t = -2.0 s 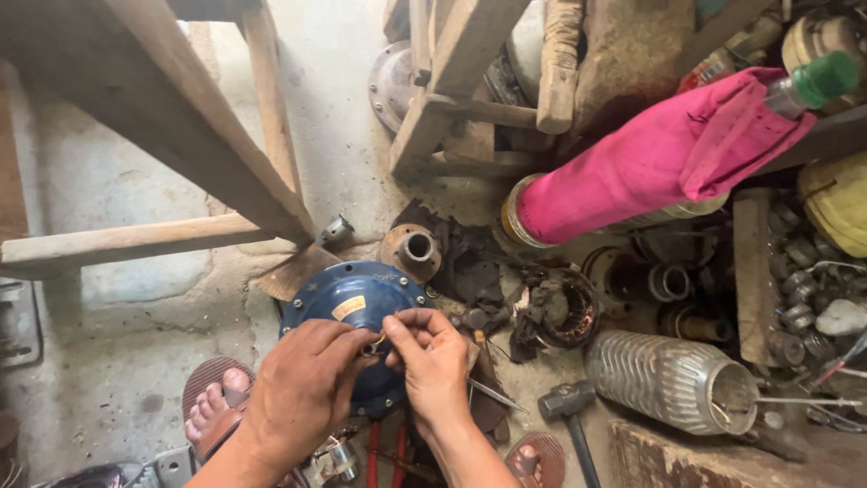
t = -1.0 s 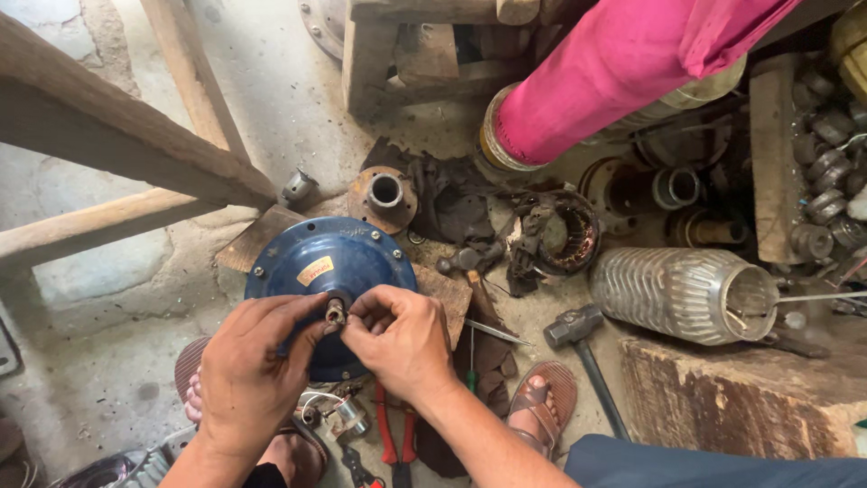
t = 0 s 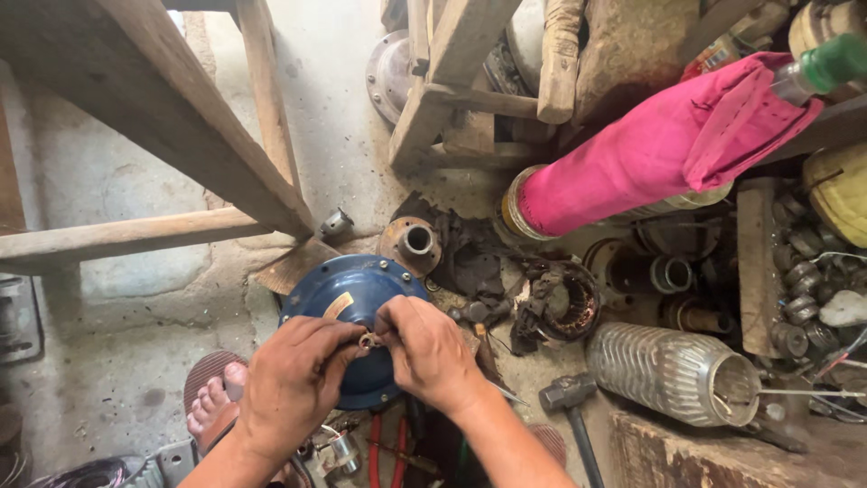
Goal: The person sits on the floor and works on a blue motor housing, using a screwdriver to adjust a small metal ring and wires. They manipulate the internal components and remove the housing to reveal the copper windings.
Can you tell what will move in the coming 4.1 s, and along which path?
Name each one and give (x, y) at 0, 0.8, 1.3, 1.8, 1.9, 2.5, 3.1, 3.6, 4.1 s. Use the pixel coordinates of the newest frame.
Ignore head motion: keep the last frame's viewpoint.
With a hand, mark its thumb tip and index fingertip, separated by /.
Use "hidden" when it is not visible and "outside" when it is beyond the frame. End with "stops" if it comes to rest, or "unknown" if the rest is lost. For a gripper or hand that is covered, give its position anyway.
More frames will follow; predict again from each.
blue round motor housing: (356, 331) (351, 329) (354, 326) (357, 321) (354, 322) (352, 317) (350, 318) (331, 326) (307, 332)
short thin bent wire: (378, 338) (364, 341) hidden hidden hidden hidden hidden (363, 339) (307, 352)
left hand: (357, 351)/(356, 330) (354, 357)/(351, 340) (355, 344)/(363, 320) (367, 338)/(369, 315) (368, 339)/(370, 315) (367, 327)/(370, 307) (362, 334)/(362, 312) (339, 361)/(346, 333) (282, 368)/(281, 350)
right hand: (387, 328)/(386, 319) (374, 347)/(375, 334) (382, 341)/(380, 316) (388, 337)/(390, 318) (393, 335)/(393, 319) (393, 329)/(394, 312) (385, 329)/(392, 320) (370, 343)/(368, 333) (314, 352)/(318, 354)

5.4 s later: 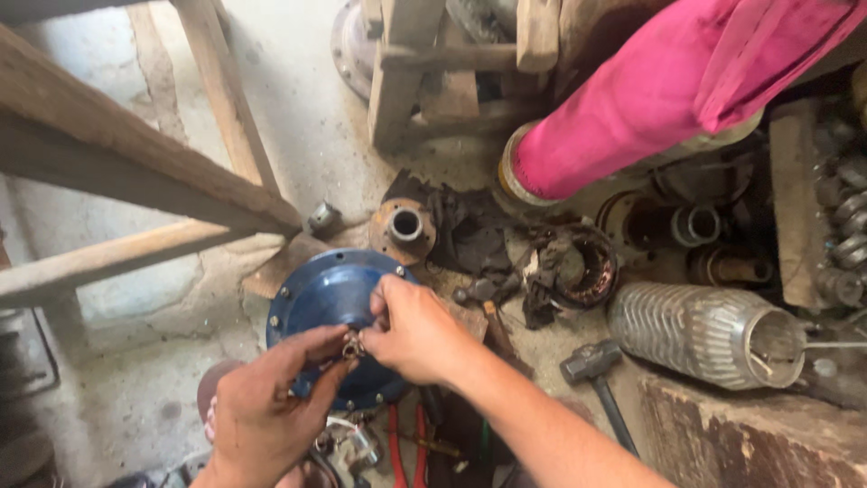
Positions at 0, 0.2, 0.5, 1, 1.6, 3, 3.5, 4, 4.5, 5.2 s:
blue round motor housing: (344, 329) (343, 328) (343, 326) (337, 328) (330, 333) (323, 334) (314, 336) (334, 333) stops
short thin bent wire: (359, 343) (360, 342) (358, 329) (349, 344) (321, 352) (311, 354) (322, 358) (352, 353) stops
left hand: (347, 365)/(336, 327) (351, 368)/(334, 332) (356, 352)/(345, 334) (335, 377)/(333, 333) (315, 368)/(292, 353) (284, 360)/(271, 358) (264, 370)/(248, 376) (300, 364)/(294, 357) (343, 414)/(338, 373) (325, 379)/(314, 341)
right hand: (367, 334)/(381, 311) (365, 338)/(385, 323) (368, 327)/(382, 315) (354, 340)/(360, 343) (329, 357)/(332, 354) (329, 364)/(331, 352) (331, 364)/(343, 354) (363, 362)/(375, 359) (366, 356)/(375, 350) (358, 356)/(360, 346)

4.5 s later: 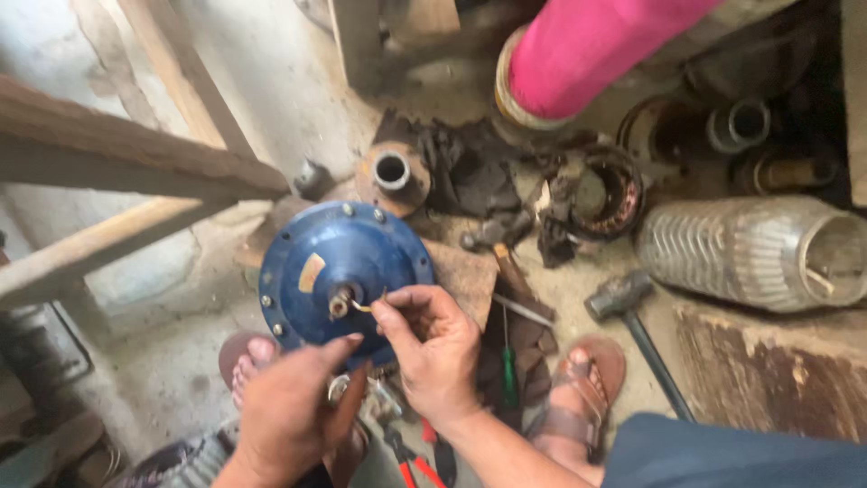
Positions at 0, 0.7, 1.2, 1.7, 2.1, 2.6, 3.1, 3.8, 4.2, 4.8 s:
short thin bent wire: (364, 306) (362, 306) (358, 305) (354, 308) (352, 306) (355, 298) (366, 288) stops
left hand: (365, 368)/(352, 328) (341, 335)/(323, 299) (328, 336)/(327, 290) (332, 316)/(323, 294) (328, 310)/(321, 297) (336, 310)/(327, 297) (355, 312)/(345, 281) (357, 306)/(343, 279) stops
right hand: (381, 309)/(390, 301) (373, 309)/(374, 299) (367, 305)/(369, 296) (365, 312)/(368, 298) (363, 309)/(361, 296) (365, 289)/(367, 264) (377, 290)/(373, 275) (380, 285)/(380, 281) (382, 292)/(383, 285) (384, 282)/(390, 271)

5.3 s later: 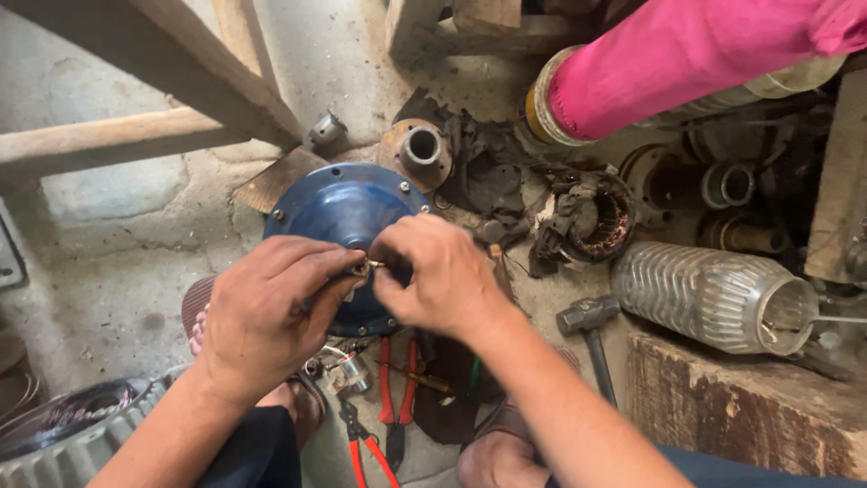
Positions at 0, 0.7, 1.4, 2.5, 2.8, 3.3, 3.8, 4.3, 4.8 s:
blue round motor housing: (348, 249) (349, 249) (350, 250) (345, 251) (347, 251) (344, 250) (341, 249) (341, 243) (326, 249)
left hand: (353, 281)/(351, 254) (341, 280)/(344, 254) (345, 283)/(346, 256) (333, 281)/(358, 252) (338, 278)/(352, 262) (332, 276)/(346, 260) (331, 273)/(348, 256) (342, 273)/(353, 240) (312, 278)/(334, 254)
right hand: (381, 271)/(384, 253) (373, 267)/(372, 260) (376, 271)/(375, 265) (367, 266)/(363, 255) (372, 266)/(379, 263) (369, 267)/(374, 260) (378, 267)/(376, 244) (366, 256)/(370, 239) (356, 262)/(360, 256)

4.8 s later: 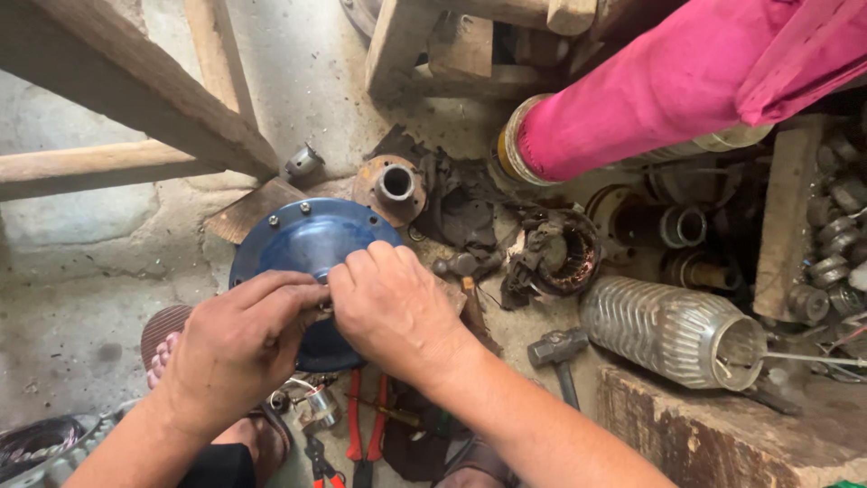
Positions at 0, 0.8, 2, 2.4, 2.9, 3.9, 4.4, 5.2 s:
blue round motor housing: (318, 285) (310, 287) (295, 285) (294, 286) (267, 346) outside (257, 313) (243, 307)
short thin bent wire: hidden (323, 304) (303, 307) hidden hidden hidden hidden (251, 319)
left hand: (303, 313)/(326, 290) (292, 307)/(312, 285) (293, 324)/(296, 276) (321, 315)/(309, 267) (161, 327)/(114, 241) outside (174, 378)/(163, 302) (227, 348)/(231, 295)
right hand: (346, 296)/(351, 291) (333, 299)/(334, 287) (331, 319)/(331, 303) (468, 305)/(474, 305) (369, 417)/(372, 395) (387, 432)/(390, 392) (358, 324)/(343, 325) (274, 307)/(276, 306)

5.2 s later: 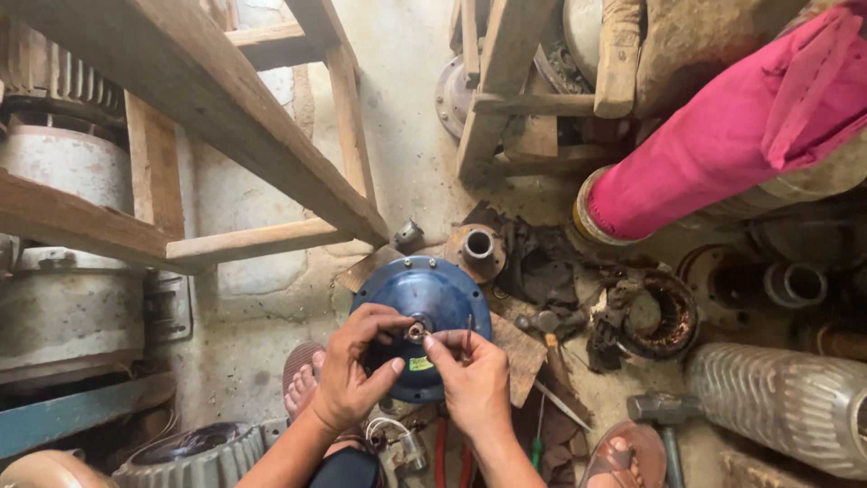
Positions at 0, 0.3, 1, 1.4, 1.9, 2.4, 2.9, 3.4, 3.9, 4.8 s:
blue round motor housing: (420, 328) (416, 327) (403, 331) (403, 327) (394, 326) (389, 317) (390, 321) (377, 327) (364, 328) (345, 336)
short thin bent wire: (428, 335) (420, 334) (430, 337) (419, 338) (404, 339) (386, 341) (366, 360) (366, 360) (360, 334) (346, 354)
left hand: (403, 363)/(408, 322) (408, 356)/(405, 321) (402, 352)/(409, 325) (408, 341)/(413, 317) (405, 342)/(411, 317) (405, 329)/(411, 305) (413, 336)/(406, 313) (378, 364)/(383, 311) (359, 352)/(369, 323) (324, 351)/(333, 325)
right hand: (429, 340)/(429, 341) (428, 344)/(432, 344) (426, 343)/(421, 344) (425, 338)/(423, 325) (417, 351)/(424, 335) (427, 349)/(438, 344) (443, 392)/(458, 392) (449, 424)/(449, 422) (404, 329)/(407, 324) (362, 358)/(366, 353)

